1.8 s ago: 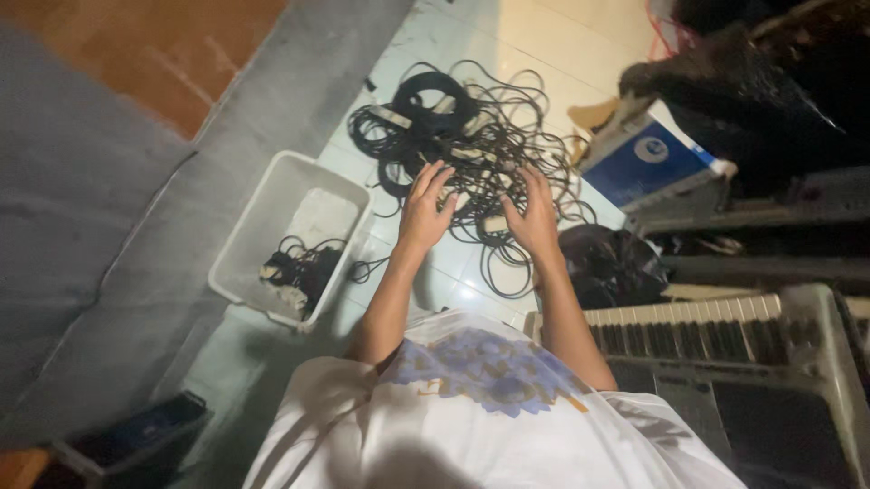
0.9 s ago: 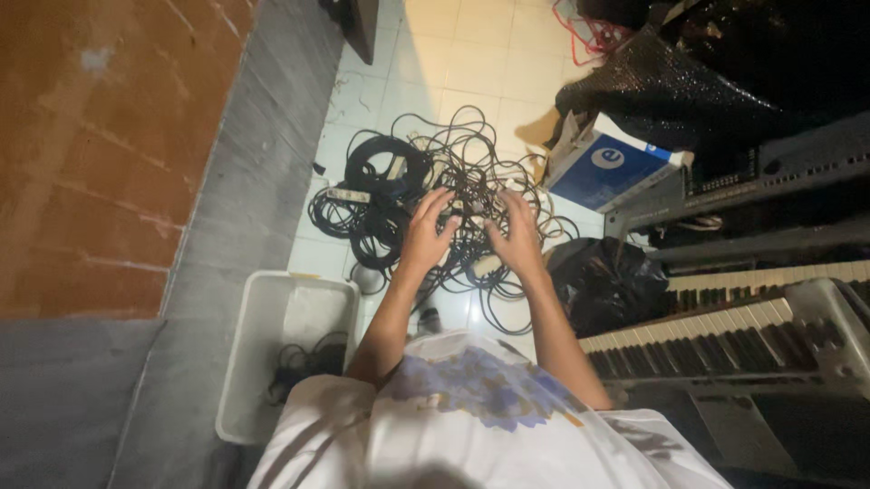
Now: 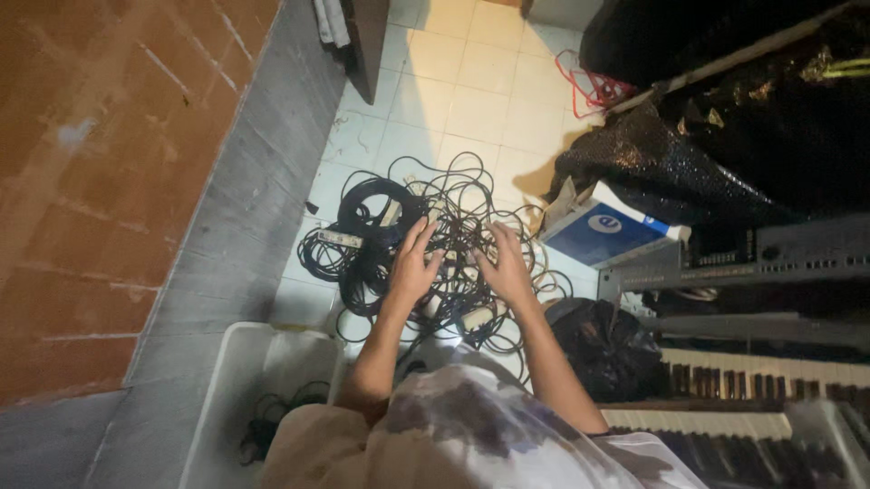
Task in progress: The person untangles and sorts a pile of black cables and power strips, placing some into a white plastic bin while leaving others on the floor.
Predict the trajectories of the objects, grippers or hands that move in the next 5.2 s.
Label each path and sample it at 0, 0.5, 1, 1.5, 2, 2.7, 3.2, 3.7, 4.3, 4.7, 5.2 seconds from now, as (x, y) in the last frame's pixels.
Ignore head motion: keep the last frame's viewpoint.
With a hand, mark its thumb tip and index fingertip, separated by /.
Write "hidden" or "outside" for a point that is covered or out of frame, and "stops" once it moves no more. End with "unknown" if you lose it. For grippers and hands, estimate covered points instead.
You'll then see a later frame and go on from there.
white power strip with black cord: hidden hidden hidden hidden (468, 275) (468, 272) (474, 262) (427, 254) (433, 253) (409, 247) (384, 247)
left hand: (441, 252)/(434, 222) (455, 216)/(449, 191) (462, 236)/(458, 217) (465, 277)/(459, 264) (464, 282)/(459, 272) (484, 293)/(484, 284) (464, 253)/(479, 263) (417, 248)/(426, 244) (417, 228)/(421, 253) (370, 224)/(400, 220) (368, 232)/(384, 257)
right hand: (477, 253)/(489, 224) (489, 215)/(495, 191) (490, 230)/(496, 215) (483, 271)/(487, 258) (468, 275)/(477, 268) (466, 267)/(471, 268) (479, 261)/(474, 264) (424, 256)/(421, 267) (439, 221)/(422, 232) (423, 231)/(434, 253) (371, 205)/(361, 210)

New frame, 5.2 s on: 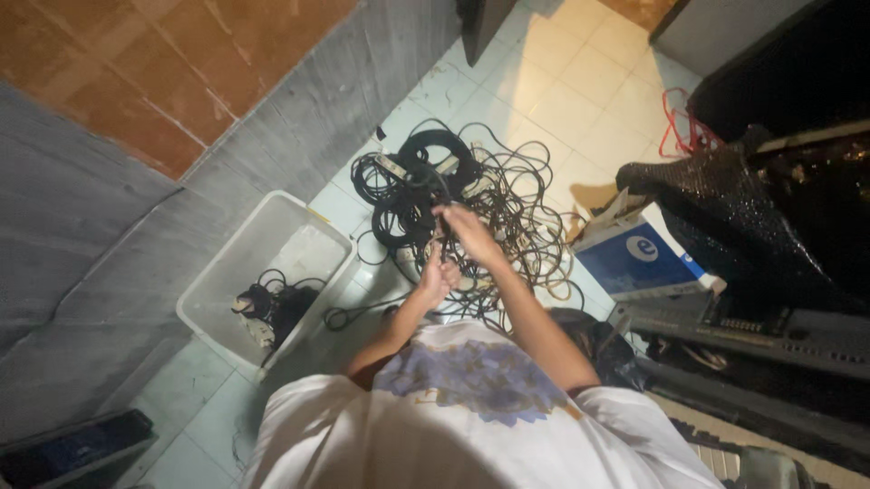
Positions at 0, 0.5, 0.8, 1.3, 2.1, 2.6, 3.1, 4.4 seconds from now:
white power strip with black cord: (443, 258) (418, 240) (416, 255) (425, 269) (427, 265) (437, 276) (436, 276) (453, 291)
left hand: (433, 239)/(440, 268) (368, 224)/(398, 214) (424, 250)/(451, 258) (365, 242)/(393, 257) (403, 233)/(435, 231) (392, 222)/(438, 219) (433, 254)/(451, 280) (463, 260)/(463, 252)
right hand: (447, 213)/(435, 214) (435, 226)/(441, 246) (387, 221)/(383, 214) (439, 279)/(446, 286) (436, 244)/(428, 237) (420, 231)/(415, 217) (421, 207)/(419, 195) (426, 224)/(422, 228)

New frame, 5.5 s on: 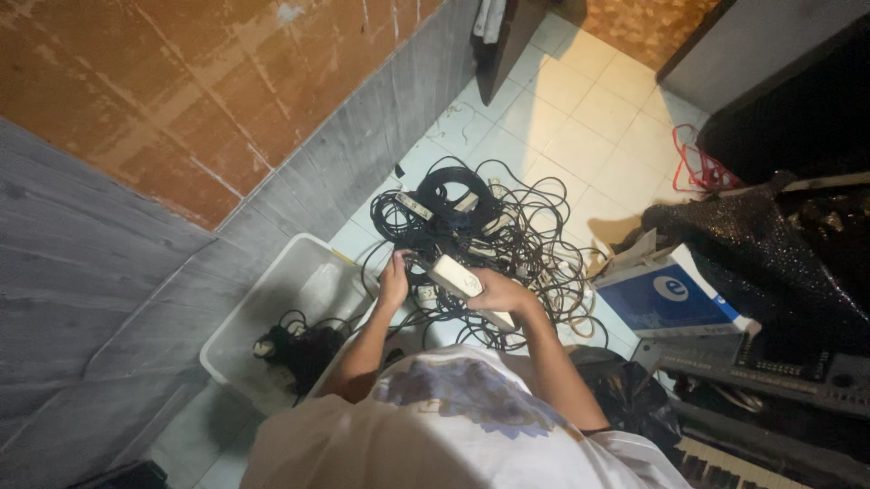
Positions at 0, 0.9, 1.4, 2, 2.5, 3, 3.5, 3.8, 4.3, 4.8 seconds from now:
white power strip with black cord: (466, 287) (454, 295) (452, 254) (465, 249) (452, 294) (450, 314) (435, 304) (430, 295) (463, 241) (484, 271)
left hand: (398, 257)/(406, 248) (457, 262)/(459, 260) (449, 278)/(450, 276) (457, 291)/(455, 285) (464, 297)/(459, 289) (453, 286)/(451, 280) (427, 271)/(427, 268) (416, 265)/(418, 265) (440, 284)/(442, 293) (450, 304)/(437, 306)
right hand: (469, 307)/(456, 284) (450, 293)/(443, 287) (437, 254)/(452, 219) (467, 266)/(476, 241) (471, 318)/(470, 302) (473, 336)/(469, 313) (455, 325)/(456, 298) (452, 318)/(440, 284) (460, 264)/(481, 241) (470, 271)/(489, 268)

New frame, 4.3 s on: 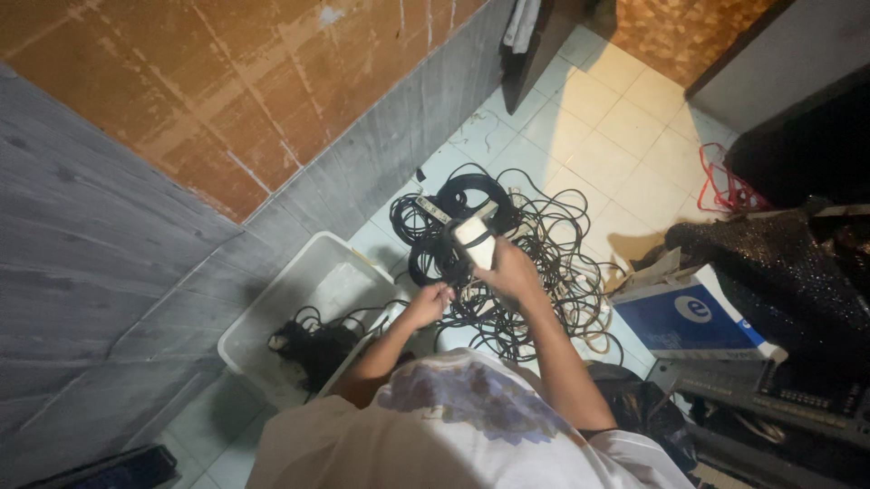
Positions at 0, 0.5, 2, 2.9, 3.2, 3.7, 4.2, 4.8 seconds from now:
white power strip with black cord: (477, 247) (497, 278) (453, 299) (448, 273) (434, 263) (453, 244) (458, 278) (459, 315)
left hand: (452, 289)/(453, 298) (461, 309)/(448, 311) (443, 279)/(447, 277) (407, 258)/(427, 264) (435, 267)/(429, 251) (450, 297)/(445, 304) (453, 302)/(449, 292) (451, 255)/(447, 255)
right hand: (473, 270)/(495, 248) (482, 278)/(502, 276) (446, 316)/(447, 293) (466, 308)/(454, 278) (463, 296)/(447, 272) (467, 278)/(473, 270) (469, 305)/(479, 304) (484, 323)/(483, 321)

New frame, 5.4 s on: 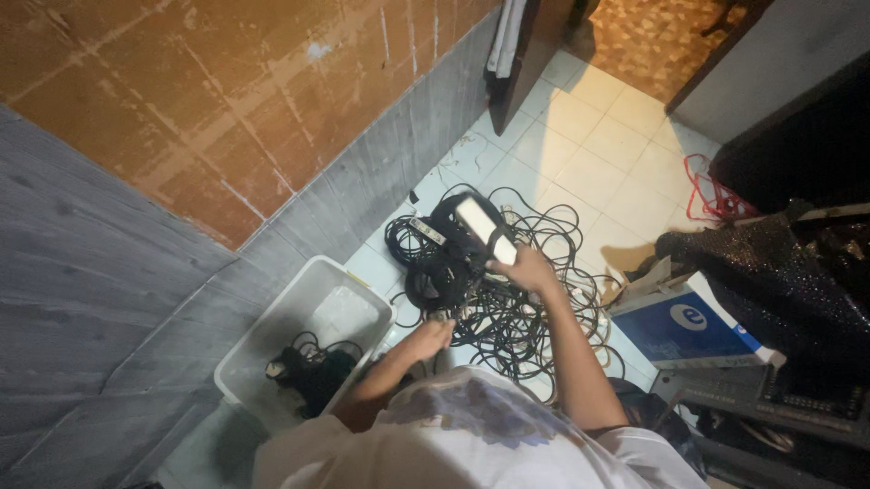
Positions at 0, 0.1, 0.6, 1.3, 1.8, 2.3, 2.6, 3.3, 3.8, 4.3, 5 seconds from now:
white power strip with black cord: (487, 234) (484, 245) (464, 331) (458, 262) (485, 277) (450, 344) (449, 294) (482, 313) (467, 317) (463, 242) (462, 342)
left hand: (453, 320)/(449, 342) (457, 326)/(453, 336) (458, 302)/(446, 288) (439, 291)/(448, 313) (436, 318)/(423, 325) (441, 272)/(434, 279) (442, 283)/(444, 286) (461, 330)/(456, 320) (439, 278)/(439, 272) (463, 298)/(459, 297) (459, 318)/(448, 302)
right hand: (490, 267)/(508, 256) (488, 279)/(508, 271) (482, 347)/(491, 343) (473, 287)/(468, 285) (501, 303)/(511, 301) (484, 368)/(478, 357) (473, 320)/(462, 305) (497, 327)/(500, 316) (497, 336)/(480, 322) (470, 269)/(469, 254) (488, 354)/(485, 337)

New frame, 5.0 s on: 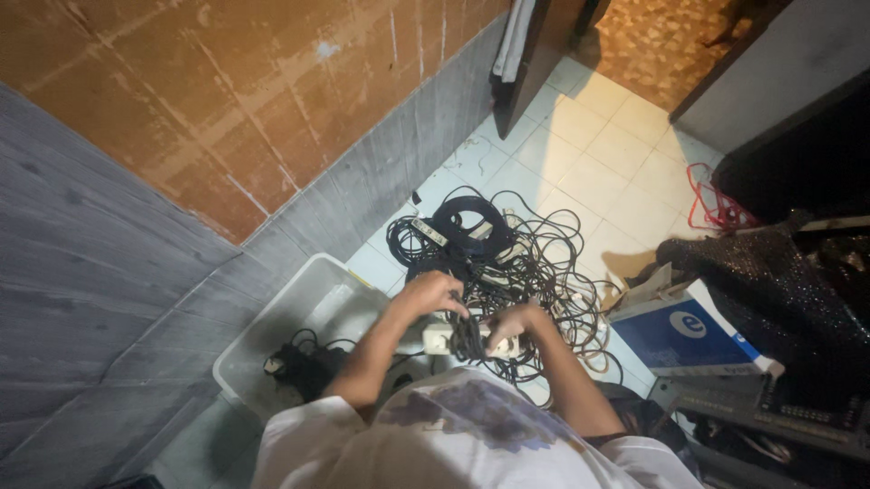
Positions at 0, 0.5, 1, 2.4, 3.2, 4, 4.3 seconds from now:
white power strip with black cord: (468, 340) (470, 305) (487, 247) (504, 352) (538, 301) (391, 300) (312, 365)
left hand: (464, 316)/(454, 299) (445, 272)/(452, 277) (456, 296)/(451, 320) (510, 296)/(508, 312) (498, 321)/(493, 326) (372, 354)/(374, 359) (316, 434)/(332, 451)
right hand: (493, 352)/(491, 336) (502, 328)/(485, 311) (493, 274)/(488, 259) (530, 371)/(519, 369) (553, 335)/(546, 316) (410, 315)/(405, 304) (332, 372)/(338, 364)

